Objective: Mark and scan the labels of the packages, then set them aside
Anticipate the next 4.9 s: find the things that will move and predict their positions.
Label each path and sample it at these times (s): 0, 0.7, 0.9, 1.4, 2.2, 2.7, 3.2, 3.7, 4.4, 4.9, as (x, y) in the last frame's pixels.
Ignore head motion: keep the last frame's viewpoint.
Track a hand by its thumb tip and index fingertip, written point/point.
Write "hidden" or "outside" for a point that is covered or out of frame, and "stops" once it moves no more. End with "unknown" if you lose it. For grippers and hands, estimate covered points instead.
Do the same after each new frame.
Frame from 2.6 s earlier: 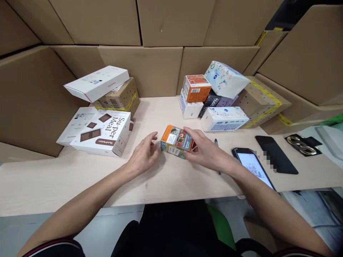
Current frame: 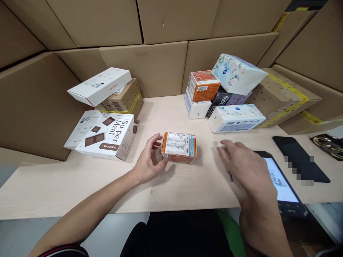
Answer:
small orange and green printed box: (179, 148) (162, 147) (162, 148) (167, 156) (175, 156) (176, 158) (175, 159) (176, 158) (175, 151) (168, 133)
clear and black pen: (230, 173) (214, 151) (219, 147) (258, 140) (212, 133) (213, 139) (209, 140) (208, 140) (206, 148) (205, 147)
black handheld touchscreen scanner: (280, 183) (280, 183) (280, 183) (280, 183) (280, 183) (280, 183) (280, 183) (280, 183) (280, 183) (265, 176)
left hand: (166, 159)/(160, 135) (166, 161)/(158, 132) (167, 161)/(156, 133) (171, 165)/(163, 141) (173, 173)/(176, 160) (172, 176)/(176, 158) (172, 177)/(176, 158) (172, 176)/(176, 158) (168, 166)/(173, 149) (165, 165)/(167, 155)
right hand: (220, 147)/(220, 145) (217, 144)/(210, 142) (219, 144)/(221, 135) (244, 131)/(232, 130) (189, 135)/(189, 136) (188, 140)/(189, 145) (187, 141)/(187, 146) (186, 141)/(186, 146) (211, 145)/(202, 138) (245, 171)/(274, 153)

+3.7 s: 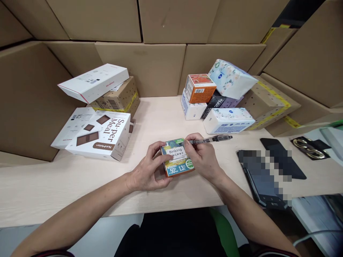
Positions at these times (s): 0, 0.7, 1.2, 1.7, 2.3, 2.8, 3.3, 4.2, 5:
small orange and green printed box: (177, 157) (176, 151) (169, 133) (169, 133) (169, 133) (169, 133) (169, 133) (169, 133) (175, 145)
clear and black pen: (207, 140) (202, 148) stops
black handheld touchscreen scanner: (260, 178) (260, 178) (257, 174) (228, 171) (178, 166) (177, 166) (177, 166) (176, 167) (258, 169)
left hand: (169, 176)/(174, 158) (166, 166)/(171, 149) (163, 165)/(166, 155) (185, 190)/(191, 182) (163, 156)/(184, 155) (164, 154)/(179, 152) (163, 155)/(178, 154) (162, 154)/(177, 156) (181, 167)/(180, 150)
right hand: (185, 141)/(185, 146) (207, 145)/(198, 138) (238, 170)/(263, 153) unknown

